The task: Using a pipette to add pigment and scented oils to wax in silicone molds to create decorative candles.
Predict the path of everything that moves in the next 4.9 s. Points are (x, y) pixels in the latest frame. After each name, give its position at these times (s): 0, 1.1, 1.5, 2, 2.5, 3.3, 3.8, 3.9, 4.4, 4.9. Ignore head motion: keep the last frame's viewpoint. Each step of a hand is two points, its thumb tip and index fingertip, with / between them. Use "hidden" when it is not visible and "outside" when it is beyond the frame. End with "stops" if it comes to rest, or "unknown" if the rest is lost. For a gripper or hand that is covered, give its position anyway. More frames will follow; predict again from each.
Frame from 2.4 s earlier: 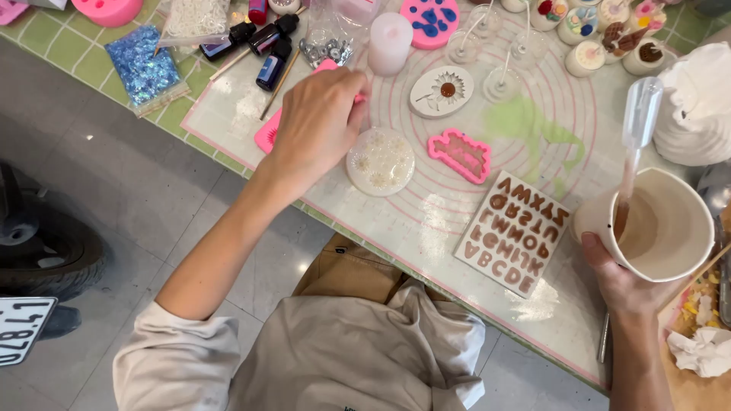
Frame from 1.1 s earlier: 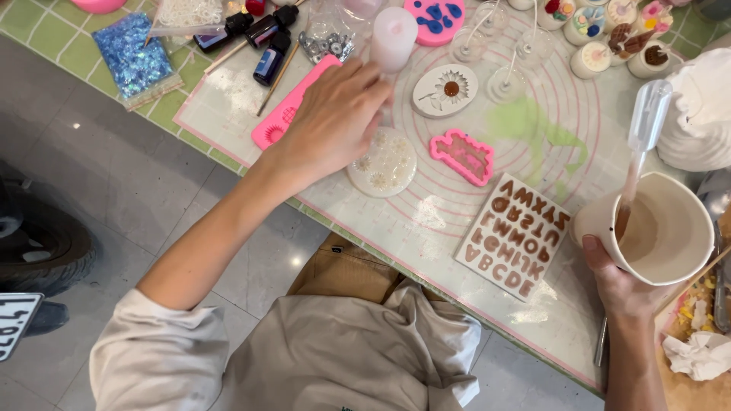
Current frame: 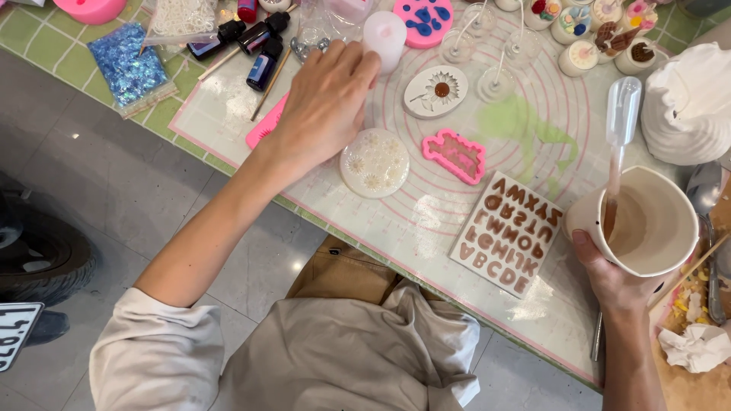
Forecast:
clear plastic pipette: (617, 158) (617, 158) (617, 158) (617, 158) (617, 158) (584, 234) (460, 140) (400, 122) (217, 127) (222, 127)
white paper cup: (640, 223) (636, 220) (640, 222) (643, 218) (638, 223) (614, 255) (615, 239) (624, 236) stops
left hand: (358, 94)/(366, 79) (352, 103)/(375, 83) (374, 145)/(382, 146) (378, 137)/(384, 137) (370, 113)/(385, 110) (619, 256)/(626, 229) (434, 93)/(449, 135) (338, 67)/(374, 107) (120, 95)/(179, 119) (145, 93)/(189, 120)
right hand: (578, 235)/(644, 194) (575, 233)/(634, 201) (577, 234)/(643, 200) (578, 232)/(639, 200) (575, 236)/(635, 201) (548, 252)/(625, 208) (557, 251)/(636, 204) (565, 264)/(654, 212) (564, 245)/(608, 209) (565, 240)/(610, 211)

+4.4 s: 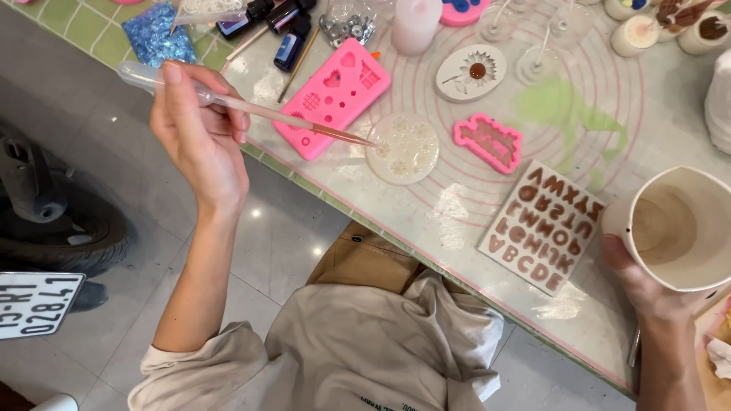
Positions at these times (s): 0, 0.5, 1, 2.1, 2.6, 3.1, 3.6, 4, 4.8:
clear plastic pipette: (251, 108) (257, 108) (256, 109) (272, 89) (274, 89) (276, 90) (266, 113) (269, 118) (277, 107)
left hand: (161, 75)/(215, 100) (184, 73)/(225, 101) (183, 73)/(222, 102) (203, 56)/(243, 82) (202, 54)/(244, 81) (206, 56)/(245, 81) (194, 76)/(238, 103) (210, 78)/(245, 109) (204, 67)/(245, 95)

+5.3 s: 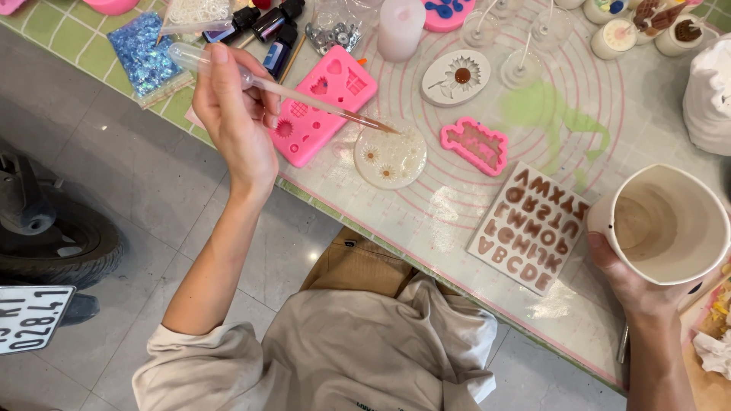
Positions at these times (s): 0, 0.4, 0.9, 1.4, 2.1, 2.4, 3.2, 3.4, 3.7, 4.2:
clear plastic pipette: (286, 92) (293, 94) (293, 99) (303, 103) (290, 103) (293, 110) (298, 112) (299, 112) (291, 109) (295, 120)
left hand: (213, 55)/(255, 84) (221, 54)/(260, 80) (219, 59)/(260, 88) (236, 60)/(271, 85) (220, 63)/(261, 92) (228, 69)/(265, 92) (235, 69)/(270, 95) (233, 69)/(268, 93) (218, 67)/(258, 97) (226, 74)/(262, 99)

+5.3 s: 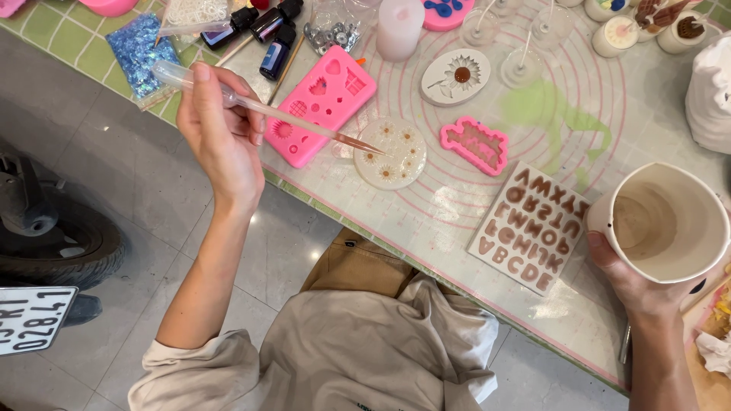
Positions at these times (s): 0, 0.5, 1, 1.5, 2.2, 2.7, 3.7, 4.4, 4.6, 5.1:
right hand: (592, 233)/(656, 197) (593, 233)/(657, 195) (594, 237)/(665, 203) (591, 234)/(664, 196) (594, 237)/(670, 205) (594, 236)/(672, 205) (592, 235)/(663, 195) (592, 236)/(666, 203) (592, 235)/(672, 204) (592, 236)/(663, 195)

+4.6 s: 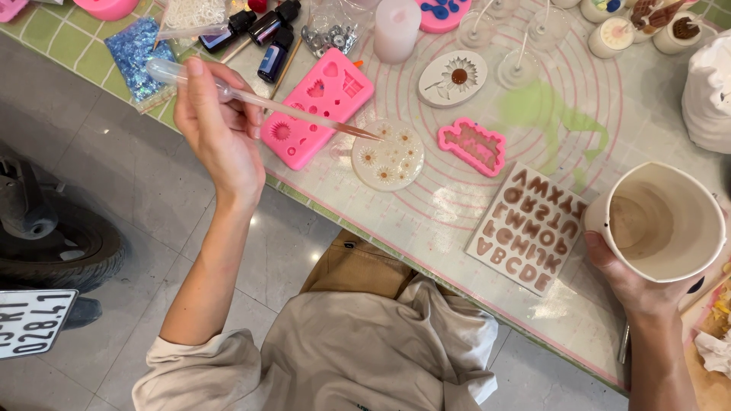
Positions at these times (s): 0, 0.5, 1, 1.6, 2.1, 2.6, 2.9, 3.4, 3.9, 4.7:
clear plastic pipette: (265, 103) (266, 104) (269, 104) (256, 103) (258, 106) (259, 107) (248, 103) (240, 102) (241, 103) (170, 94)
left hand: (189, 70)/(233, 95) (190, 69)/(233, 94) (194, 67)/(235, 94) (177, 69)/(223, 96) (179, 70)/(223, 99) (181, 73)/(223, 99) (166, 72)/(215, 98) (157, 71)/(206, 95) (157, 72)/(207, 97) (51, 75)/(119, 97)
right hand: (591, 236)/(670, 205) (591, 237)/(660, 196) (589, 233)/(657, 197) (591, 236)/(662, 203) (591, 236)/(664, 202) (590, 235)/(661, 195) (591, 235)/(658, 197) (590, 235)/(653, 202) (591, 235)/(661, 195) (593, 236)/(653, 197)

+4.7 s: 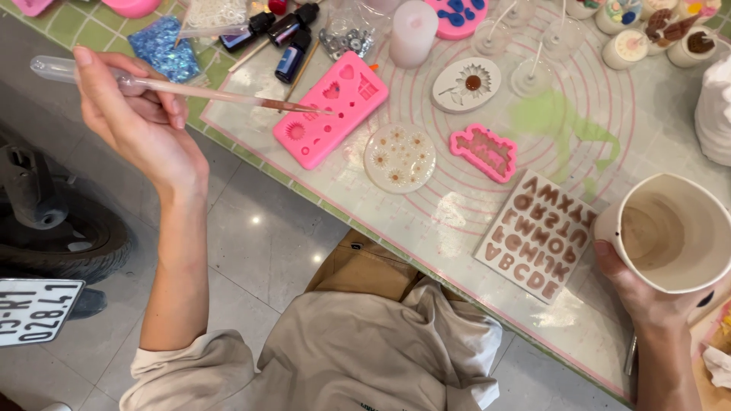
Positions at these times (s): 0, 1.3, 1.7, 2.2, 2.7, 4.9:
clear plastic pipette: (188, 90) (177, 99) (177, 99) (489, 168) (617, 246) (174, 135)
white paper cup: (668, 234) (666, 226) (669, 227) (667, 240) (648, 241) (643, 229)
left hand: (77, 68)/(140, 91) (75, 74)/(136, 95) (73, 74)/(136, 96) (434, 140)/(464, 141) (640, 266)/(637, 236) (89, 119)/(138, 131)
right hand: (601, 244)/(662, 207) (601, 238)/(654, 208) (602, 238)/(655, 210) (600, 234)/(697, 202) (586, 240)/(664, 206) (609, 241)/(639, 225)

